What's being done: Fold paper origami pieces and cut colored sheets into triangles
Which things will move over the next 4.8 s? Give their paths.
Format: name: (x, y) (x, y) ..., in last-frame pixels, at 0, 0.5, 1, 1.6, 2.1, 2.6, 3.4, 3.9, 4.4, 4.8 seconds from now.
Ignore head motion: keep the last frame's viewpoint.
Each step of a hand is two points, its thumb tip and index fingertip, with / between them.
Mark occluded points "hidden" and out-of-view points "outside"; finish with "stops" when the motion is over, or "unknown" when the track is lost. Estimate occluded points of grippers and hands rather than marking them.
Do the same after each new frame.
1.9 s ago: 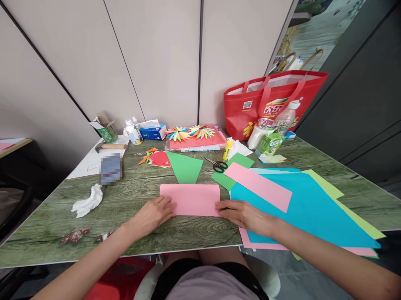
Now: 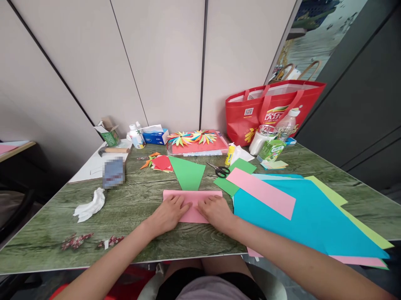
wide pink folded paper sheet: (192, 207) (192, 205) (192, 206) (193, 207) (194, 206) (196, 206) (195, 190) (205, 174) stops
green square origami sheet: (188, 173) (188, 173) (188, 173) (188, 173) (188, 173) (187, 172) (190, 145) (181, 178) (191, 185) (193, 186)
left hand: (182, 212)/(191, 205) (184, 209)/(192, 195) (183, 209)/(190, 194) (177, 210)/(172, 192) (177, 214)/(175, 192) (178, 215)/(180, 195) (179, 199)/(180, 185) (173, 169)/(177, 163) (175, 182)/(177, 174) (170, 185)/(175, 180)
right hand: (200, 207)/(203, 209) (194, 208)/(188, 195) (197, 211)/(195, 193) (211, 211)/(216, 194) (213, 211)/(214, 196) (202, 169)/(202, 162) (202, 140)/(203, 139) (189, 195)/(187, 194) (208, 174)/(204, 167) (213, 176)/(210, 175)

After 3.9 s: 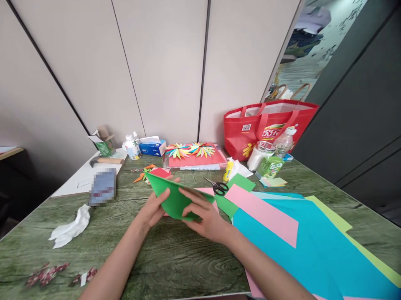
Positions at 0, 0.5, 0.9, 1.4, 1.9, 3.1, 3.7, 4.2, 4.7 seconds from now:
green square origami sheet: (177, 198) (189, 207) (190, 208) (179, 195) (186, 193) (188, 198) stops
left hand: (169, 188)/(174, 180) (171, 202)/(173, 192) (166, 206)/(171, 199) (144, 179)/(156, 175) (171, 200)/(164, 175) (167, 189)/(165, 187) (166, 188)/(163, 190) (166, 188)/(162, 190) (163, 186)/(162, 185)
right hand: (186, 219)/(184, 217) (207, 194)/(203, 185) (212, 196)/(209, 195) (215, 200)/(200, 202) (209, 198)/(207, 195) (208, 190)/(209, 187) stops

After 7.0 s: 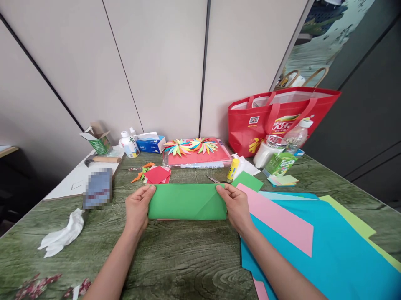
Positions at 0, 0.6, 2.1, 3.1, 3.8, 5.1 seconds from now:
green square origami sheet: (187, 202) (187, 202) (187, 204) (189, 239) (190, 240) (191, 241)
left hand: (157, 188)/(155, 188) (156, 188)/(156, 187) (158, 189)/(158, 189) (160, 220)/(157, 228) (158, 224)/(165, 226) (186, 238)/(186, 234)
right hand: (218, 188)/(215, 187) (217, 188)/(215, 187) (217, 187)/(215, 186) (218, 216)/(217, 221) (219, 217)/(217, 216) (199, 233)/(199, 225)

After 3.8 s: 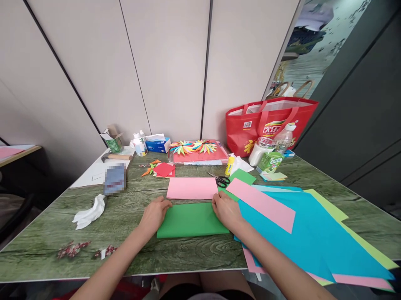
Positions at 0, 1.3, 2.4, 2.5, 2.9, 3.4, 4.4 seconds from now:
left hand: (166, 206)/(171, 209) (189, 218)/(189, 215) (194, 245)/(192, 209) (194, 246)/(193, 209) (194, 247)/(193, 209) (193, 245)/(193, 208) (191, 234)/(191, 208)
right hand: (217, 202)/(215, 203) (200, 215)/(200, 209) (191, 238)/(195, 233) (191, 240)/(196, 235) (193, 242)/(197, 235) (218, 238)/(220, 238) (192, 222)/(195, 227)

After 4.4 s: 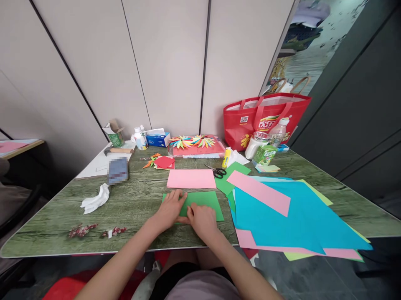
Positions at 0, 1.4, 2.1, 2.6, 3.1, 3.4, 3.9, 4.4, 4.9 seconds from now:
green square origami sheet: (192, 205) (190, 208) (192, 208) (172, 187) (189, 180) (187, 165) (187, 167) (184, 179) (187, 177)
left hand: (189, 218)/(189, 196) (162, 226)/(169, 199) (173, 219)/(183, 214) (144, 198)/(158, 188) (163, 172)/(174, 168) (172, 162)/(170, 155) (184, 172)/(179, 163) (183, 175)/(174, 159) (184, 174)/(180, 159)
right hand: (190, 207)/(192, 212) (189, 215)/(192, 219) (185, 218)/(184, 220) (222, 196)/(220, 199) (206, 172)/(197, 172) (202, 172)/(197, 165) (197, 172)/(190, 168) (186, 187)/(181, 167) (188, 186)/(184, 165)

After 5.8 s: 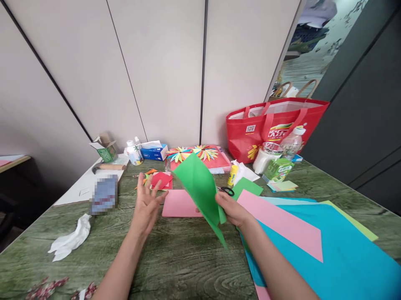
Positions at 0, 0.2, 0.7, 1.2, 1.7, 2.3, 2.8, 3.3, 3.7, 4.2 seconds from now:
green square origami sheet: (202, 192) (195, 207) (182, 186) (185, 185) (187, 218) (189, 219) (190, 217) (190, 213) stops
left hand: (161, 194)/(142, 172) (168, 202)/(160, 175) (159, 192)/(157, 187) (168, 198)/(168, 200) (172, 265)/(182, 242) (174, 249)/(179, 238) (184, 259)/(198, 243) (179, 253)/(199, 236) (176, 257)/(197, 235) (174, 258)/(197, 235)
right hand: (214, 196)/(203, 196) (209, 207)/(197, 200) (231, 179)/(224, 176) (211, 194)/(206, 190) (210, 247)/(209, 246) (210, 255)/(212, 249) (204, 232)/(208, 231) (205, 229)/(200, 226) (215, 241)/(202, 225) (213, 249)/(200, 231)

